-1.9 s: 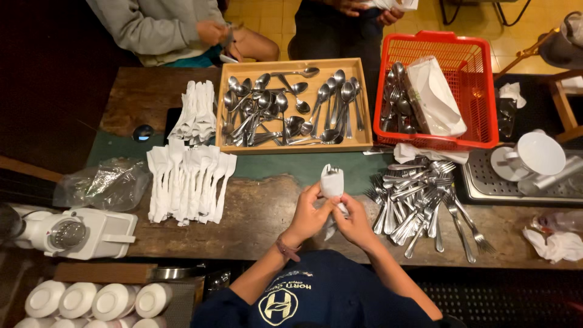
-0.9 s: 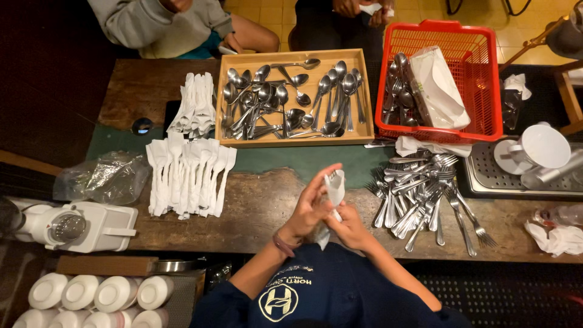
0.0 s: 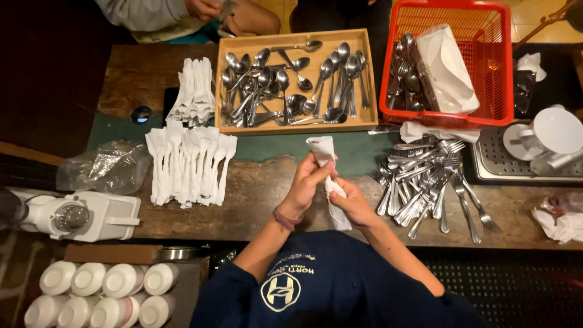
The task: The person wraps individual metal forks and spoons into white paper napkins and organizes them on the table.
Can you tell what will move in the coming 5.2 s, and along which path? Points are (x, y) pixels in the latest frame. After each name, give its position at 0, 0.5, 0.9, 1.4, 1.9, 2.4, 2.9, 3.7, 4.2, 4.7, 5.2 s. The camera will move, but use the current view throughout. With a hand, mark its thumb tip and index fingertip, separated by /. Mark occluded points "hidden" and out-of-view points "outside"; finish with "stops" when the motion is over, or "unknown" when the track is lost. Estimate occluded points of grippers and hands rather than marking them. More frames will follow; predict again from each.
napkin-wrapped cutlery set: (330, 180) (329, 174) (334, 175) (332, 175) (329, 169) (305, 164) (288, 159) (299, 166) (304, 186) (311, 206) (299, 191)
left hand: (331, 164)/(334, 158) (329, 163)/(328, 158) (312, 161)/(324, 140) (315, 165)/(337, 168) (326, 159)/(339, 149) (292, 153)/(288, 135) (287, 146)/(281, 138) (333, 177)/(334, 166) (340, 196)/(346, 190) (346, 211)/(358, 201) (332, 200)/(340, 180)
right hand: (331, 193)/(328, 192) (326, 188)/(337, 190) (331, 190)/(335, 194) (337, 200)/(331, 201) (325, 195)/(327, 194) (328, 192)/(339, 189) (332, 200)/(323, 188) (349, 179)/(349, 174) (355, 188)/(355, 172) (365, 196)/(359, 192) (345, 196)/(341, 187)

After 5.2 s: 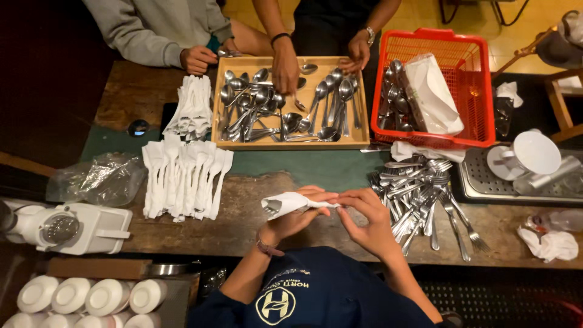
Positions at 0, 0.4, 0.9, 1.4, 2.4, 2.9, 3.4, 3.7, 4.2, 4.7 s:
napkin-wrapped cutlery set: (297, 204) (275, 163) (277, 171) (280, 168) (278, 178) (385, 117) (401, 69) (365, 100) (263, 192) (267, 189)
left hand: (328, 213)/(337, 194) (298, 172)/(301, 162) (286, 172)/(292, 169) (298, 180)/(301, 175) (294, 190)/(293, 182) (302, 196)/(305, 191) (302, 190)/(308, 189) (299, 177)/(306, 169) (268, 189)/(274, 187) (273, 187)/(280, 185)
right hand: (341, 210)/(337, 201) (434, 132)/(406, 105) (384, 143)/(355, 141) (309, 190)/(308, 184) (300, 207)/(302, 203) (381, 136)/(383, 140) (398, 109)/(398, 109) (355, 150)/(351, 154) (337, 194)/(331, 176) (342, 156)/(323, 130)

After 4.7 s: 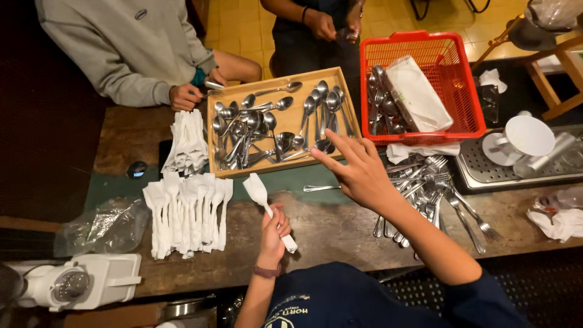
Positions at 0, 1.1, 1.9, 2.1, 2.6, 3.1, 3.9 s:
napkin-wrapped cutlery set: (270, 212) (331, 191) (266, 209) (262, 210) (226, 203) (265, 189) (257, 216)
left hand: (274, 209)/(281, 206) (328, 212)/(342, 218) (265, 219)/(280, 232) (257, 222)/(274, 231) (205, 222)/(194, 216) (225, 209)/(216, 204) (243, 243)/(244, 232)
right hand: (335, 170)/(311, 148) (332, 225)/(328, 212) (258, 216)/(255, 212) (254, 218)/(249, 213) (221, 201)/(218, 194) (250, 191)/(250, 179) (242, 228)/(238, 221)

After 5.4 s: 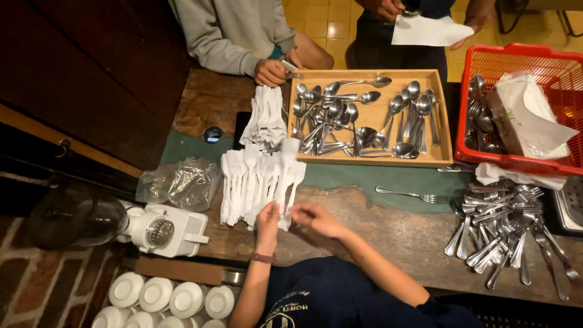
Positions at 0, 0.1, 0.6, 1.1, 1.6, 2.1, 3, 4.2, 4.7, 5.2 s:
napkin-wrapped cutlery set: (285, 178) (272, 175) (260, 180) (273, 182) (274, 183) (275, 182) hidden hidden hidden hidden
left hand: (277, 206)/(280, 202) (266, 200)/(267, 197) (265, 201)/(260, 199) (272, 206)/(265, 202) (270, 207)/(262, 204) (272, 212)/(267, 227) (407, 231)/(397, 229) (389, 176)/(392, 180) (365, 197)/(362, 196) (376, 183)/(367, 172)
right hand: (294, 218)/(290, 211) (288, 230)/(283, 227) (292, 227)/(288, 226) (352, 150)/(345, 150) (365, 161)/(359, 161) (367, 171)/(361, 171) (435, 246)/(426, 245) (488, 157)/(481, 163) (418, 233)/(416, 230) (550, 86)/(551, 76)

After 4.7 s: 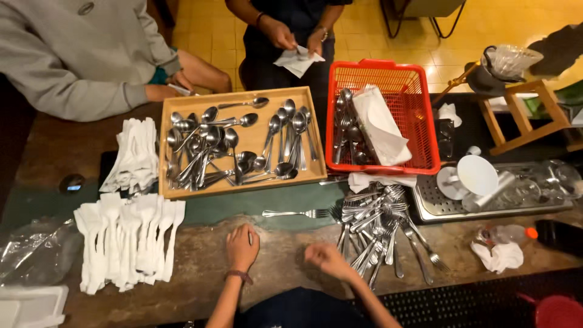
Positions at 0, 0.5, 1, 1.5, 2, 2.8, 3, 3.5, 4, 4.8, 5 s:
white paper napkin: hidden (372, 95) (268, 183) (185, 240) (212, 246) (221, 230) (220, 231) (216, 232) (212, 233) (205, 235) (212, 229)
left hand: (256, 232)/(253, 230) (265, 215)/(254, 205) (288, 238)/(283, 220) (203, 257)/(199, 240) (187, 273)/(201, 262) (198, 235)/(196, 236) (199, 233)/(197, 233) (199, 227)/(196, 226) (222, 230)/(224, 218) (222, 240)/(219, 216) (223, 233)/(208, 208)
right hand: (309, 257)/(307, 255) (383, 108)/(382, 98) (347, 219)/(360, 200) (204, 271)/(198, 264) (231, 278)/(230, 271) (260, 230)/(270, 222) (260, 234)/(270, 225) (263, 237)/(270, 232) (258, 236)/(268, 227) (227, 245)/(240, 217) (242, 239)/(250, 215)

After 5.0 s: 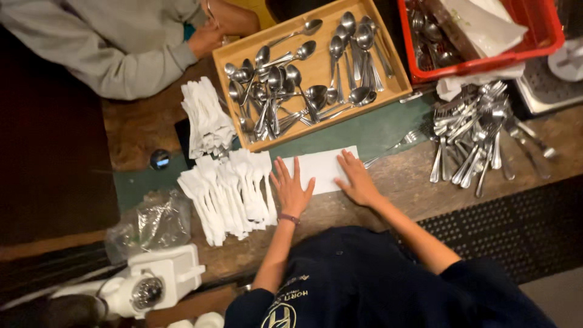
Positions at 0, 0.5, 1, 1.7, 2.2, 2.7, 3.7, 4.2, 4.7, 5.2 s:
white paper napkin: (318, 171) (339, 174) (323, 169) (323, 169) (323, 169) (323, 169) (323, 169) (326, 171) stops
metal fork: (392, 149) (401, 154) (395, 147) (378, 156) (341, 166) (342, 168) outside (331, 157) (333, 168) (337, 170)
metal spoon: hidden hidden hidden (316, 150) (342, 161) (344, 163) outside (333, 155) (332, 166) (337, 168)
left hand: (314, 177)/(295, 155) (326, 172)/(312, 146) (289, 115)/(289, 111) (320, 133)/(326, 135) (340, 165)/(351, 163) (346, 178)/(348, 162) (323, 194)/(325, 190) (321, 193)/(318, 179) (326, 200)/(316, 180) (328, 201)/(319, 179)
right hand: (335, 180)/(339, 156) (386, 153)/(393, 152) (388, 148)/(394, 152) (380, 159)/(380, 155) (347, 166)/(346, 164) (343, 172)/(346, 170) outside (335, 155)/(338, 154) (335, 171)/(341, 170) (340, 170)/(345, 171)

